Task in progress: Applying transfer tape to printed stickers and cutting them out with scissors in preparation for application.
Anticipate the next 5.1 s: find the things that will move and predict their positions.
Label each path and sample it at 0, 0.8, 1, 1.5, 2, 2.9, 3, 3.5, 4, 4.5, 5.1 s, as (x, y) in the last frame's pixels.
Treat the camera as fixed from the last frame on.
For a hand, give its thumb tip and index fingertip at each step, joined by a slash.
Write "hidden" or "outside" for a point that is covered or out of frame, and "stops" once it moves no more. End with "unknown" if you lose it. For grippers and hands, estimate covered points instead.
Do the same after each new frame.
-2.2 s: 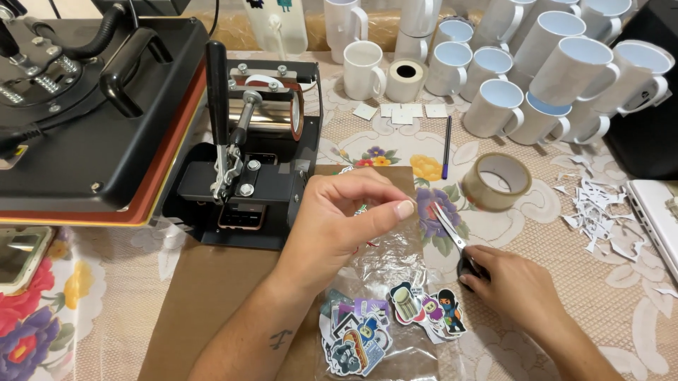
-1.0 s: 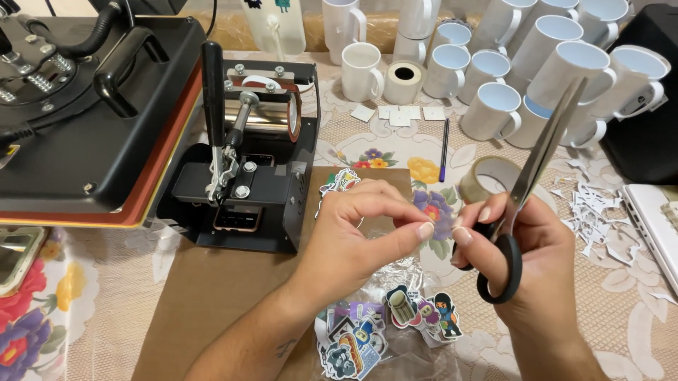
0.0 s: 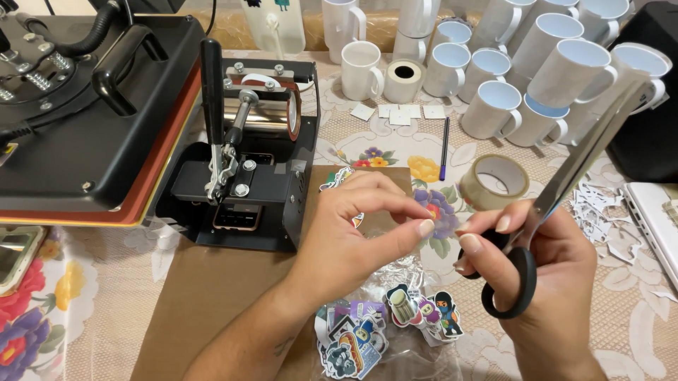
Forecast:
black-handled scissors: (537, 212) (533, 229) (443, 278) (437, 280) (439, 280) (452, 265) (453, 254) (437, 248) (438, 243) (439, 232) (405, 229)
small piece of clear tape: (441, 222) (414, 200) (431, 208) (432, 216) (434, 220) (426, 214) (410, 201) (390, 200) (391, 198) (354, 183) (332, 178)
left hand: (430, 227)/(430, 218) (406, 206)/(401, 205) (417, 219)/(422, 212) (423, 226)/(428, 216) (424, 230)/(429, 221) (414, 221)/(416, 218) (402, 205)/(401, 197) (385, 201)/(376, 149) (385, 192)/(385, 143) (349, 178)/(327, 120) (327, 175)/(287, 113)
right hand: (467, 241)/(503, 235) (476, 271)/(489, 249) (409, 310)/(429, 290) (402, 302)/(424, 301) (402, 299)/(422, 301) (427, 266)/(436, 278) (441, 256)/(449, 260) (480, 247)/(459, 240) (446, 270)/(454, 240) (467, 254)/(445, 217) (330, 199)/(340, 195)

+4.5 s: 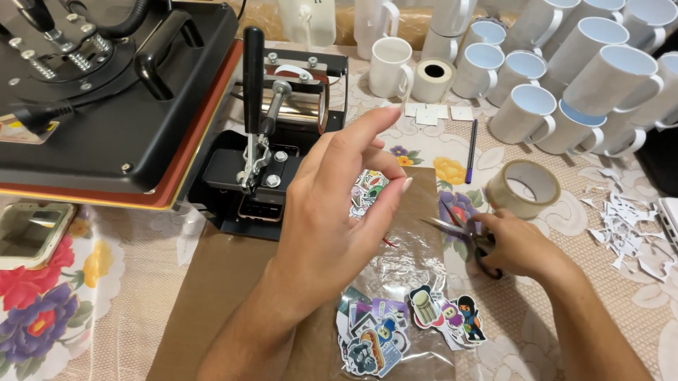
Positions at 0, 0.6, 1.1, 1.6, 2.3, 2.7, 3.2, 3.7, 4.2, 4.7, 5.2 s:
black-handled scissors: (469, 236) (491, 236) stops
pink die-cut sticker with white back: hidden hidden hidden (421, 161) (456, 196) (458, 201) (451, 215) (470, 219) (428, 302) (443, 316) (443, 316)
small piece of clear tape: (410, 181) (393, 175) (402, 175) (422, 192) (447, 202) (455, 201) hidden hidden hidden hidden hidden
left hand: (401, 176)/(392, 115) (384, 172)/(357, 106) (388, 175)/(365, 107) (422, 193)/(388, 119) (447, 204)/(408, 135) (453, 204)/(400, 120) (458, 225)/(392, 99) (434, 192)/(412, 114) (456, 232)/(459, 220) (495, 258)/(493, 245) (455, 214)/(451, 195)
right hand: (492, 260)/(470, 221) (359, 196)/(369, 193) (343, 169)/(352, 172) (445, 171)/(419, 172) (491, 219)/(470, 197) (488, 228)/(474, 203) (489, 239)/(478, 219) (517, 234)/(494, 213) (424, 312)/(424, 298) (502, 252)/(517, 280) (524, 265)/(537, 275)

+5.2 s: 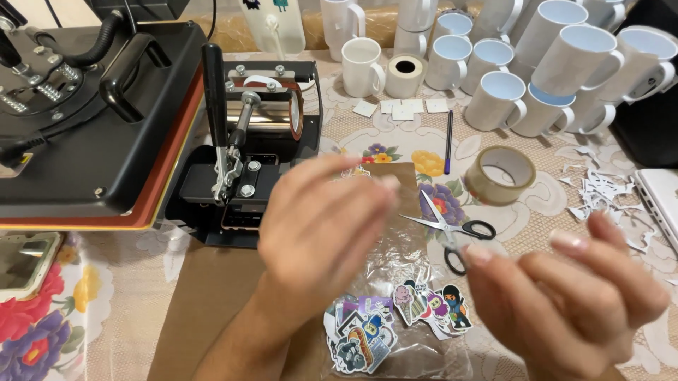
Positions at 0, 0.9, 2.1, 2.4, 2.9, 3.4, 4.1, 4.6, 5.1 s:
wavy die-cut sticker with white back: hidden (359, 211) (389, 229) (390, 232) (377, 233) (375, 237) (386, 242) (385, 252) (391, 263)
left hand: (391, 208)/(383, 190) (353, 208)/(360, 202) (379, 239)/(392, 218) (377, 241)/(391, 223) (387, 237)/(379, 223) (385, 234)/(379, 224) (386, 250)/(375, 201) (381, 265)/(367, 210) (389, 270)/(376, 232)
right hand: (469, 250)/(481, 259) (422, 220)/(424, 219) (399, 231)/(408, 232) (400, 234)/(405, 208) (396, 229)/(397, 234) (396, 232)/(393, 236) (397, 236)/(401, 235) (406, 247)/(415, 242) (404, 259)/(413, 255)

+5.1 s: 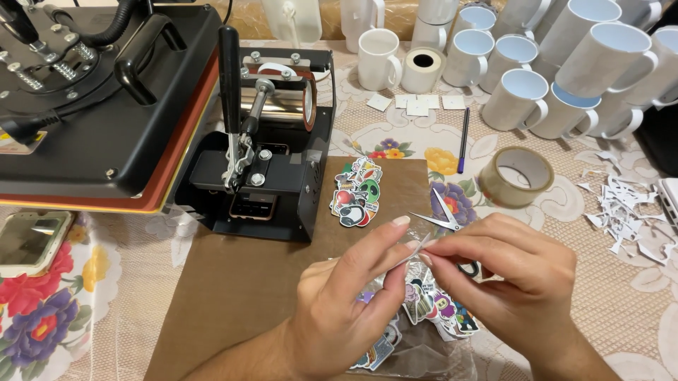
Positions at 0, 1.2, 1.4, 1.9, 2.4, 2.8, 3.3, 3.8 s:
left hand: (405, 264)/(395, 224) (404, 266)/(391, 220) (399, 267)/(387, 219) (405, 269)/(387, 193) (399, 259)/(376, 184) stops
right hand: (422, 254)/(431, 250) (425, 253)/(434, 256) (436, 256)/(447, 259) (434, 253)/(434, 230) (432, 252)/(427, 258) (420, 254)/(430, 266) stops

